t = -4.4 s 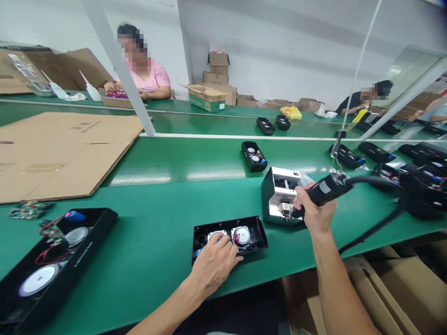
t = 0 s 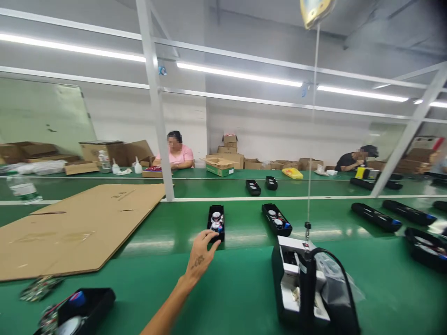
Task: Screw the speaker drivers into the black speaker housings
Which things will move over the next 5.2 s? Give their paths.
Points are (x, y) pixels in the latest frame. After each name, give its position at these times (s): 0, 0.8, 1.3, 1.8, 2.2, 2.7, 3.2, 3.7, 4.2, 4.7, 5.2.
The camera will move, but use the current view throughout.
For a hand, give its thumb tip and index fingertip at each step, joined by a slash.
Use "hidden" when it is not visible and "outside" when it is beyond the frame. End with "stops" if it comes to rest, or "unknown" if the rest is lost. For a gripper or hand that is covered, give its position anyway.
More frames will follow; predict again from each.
black speaker housing: (217, 223) (215, 234) stops
black speaker housing: (73, 318) outside outside outside outside outside outside outside outside outside outside
small green circuit board with red wires: (49, 319) (101, 318) (217, 319) outside outside outside hidden hidden hidden hidden hidden
left hand: (214, 241)/(216, 237) outside outside outside outside outside outside outside outside outside outside

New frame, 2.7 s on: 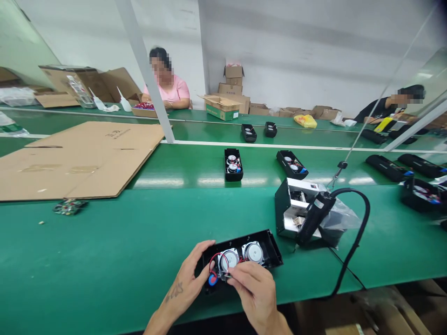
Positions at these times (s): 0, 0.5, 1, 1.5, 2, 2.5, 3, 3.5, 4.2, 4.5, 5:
black electric screwdriver: (315, 217) (315, 217) (315, 217) (315, 217) (315, 217) (315, 217) (315, 217) (315, 217) (338, 225) (348, 213) (352, 232)
black speaker housing: (240, 260) (240, 260) (240, 261) (242, 262) (239, 247) (240, 247) (241, 248) (241, 257) stops
left hand: (212, 259)/(214, 242) (224, 297)/(228, 274) (228, 292)/(234, 278) (227, 289)/(232, 285) (231, 265)/(222, 259) (232, 265)/(220, 258) (233, 269)/(224, 263) (226, 280)/(227, 275) stops
right hand: (235, 274)/(228, 271) (244, 268)/(232, 277) (251, 285)/(236, 290) (249, 286)/(233, 286) (235, 264)/(230, 248) (235, 260)/(232, 251) (236, 262)/(230, 252) (278, 239)/(281, 231) (312, 219)/(321, 217) (321, 203)/(331, 204) (311, 233)/(320, 220)

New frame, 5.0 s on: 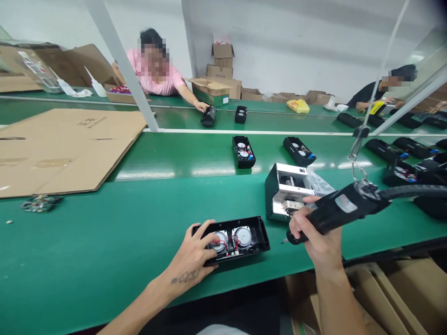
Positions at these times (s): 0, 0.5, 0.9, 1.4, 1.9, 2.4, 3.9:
black electric screwdriver: (333, 212) (344, 191) (323, 195) (277, 233) (254, 231) hidden (306, 232)
left hand: (217, 263)/(215, 260) (218, 261)/(217, 258) (221, 261)/(220, 257) (227, 263)/(228, 257) (226, 261)/(230, 251) (225, 256)/(234, 243) (238, 259)/(232, 259)
right hand: (295, 215)/(304, 202) (315, 180)/(325, 183) (296, 193)/(305, 188) (238, 236)/(245, 222) (218, 238)/(226, 229) unknown

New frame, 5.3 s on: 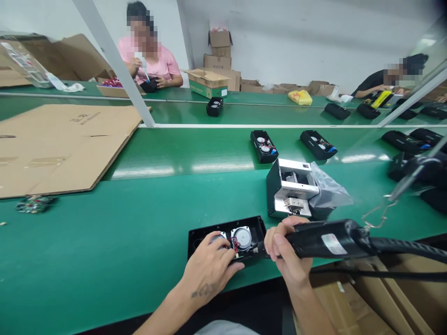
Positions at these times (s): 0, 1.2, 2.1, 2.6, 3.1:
black electric screwdriver: (318, 240) (323, 226) (369, 251) (384, 275) (384, 281)
left hand: (242, 259)/(235, 259) (243, 246)/(237, 251) unknown
right hand: (281, 234)/(288, 225) (301, 221)/(303, 216) (349, 243)/(332, 218) (381, 263)/(361, 240) (375, 258)/(363, 242)

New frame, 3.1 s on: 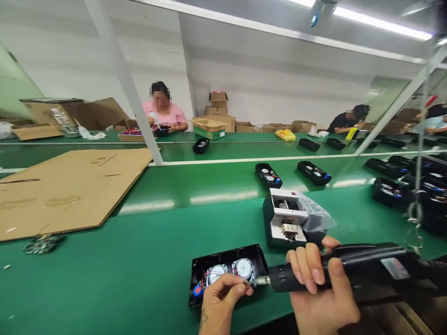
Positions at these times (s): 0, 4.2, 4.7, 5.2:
black electric screwdriver: (342, 274) (301, 225) stops
black speaker housing: (229, 275) (227, 269) (228, 216) (228, 179)
left hand: (247, 281)/(245, 285) (195, 282)/(205, 268) unknown

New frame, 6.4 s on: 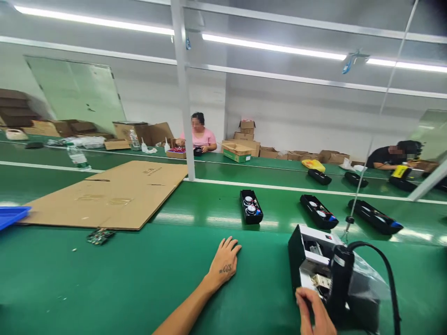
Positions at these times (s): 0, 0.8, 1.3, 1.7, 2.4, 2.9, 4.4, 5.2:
right hand: (294, 287)/(291, 282) (273, 255)/(269, 249) (255, 274)/(250, 275) stops

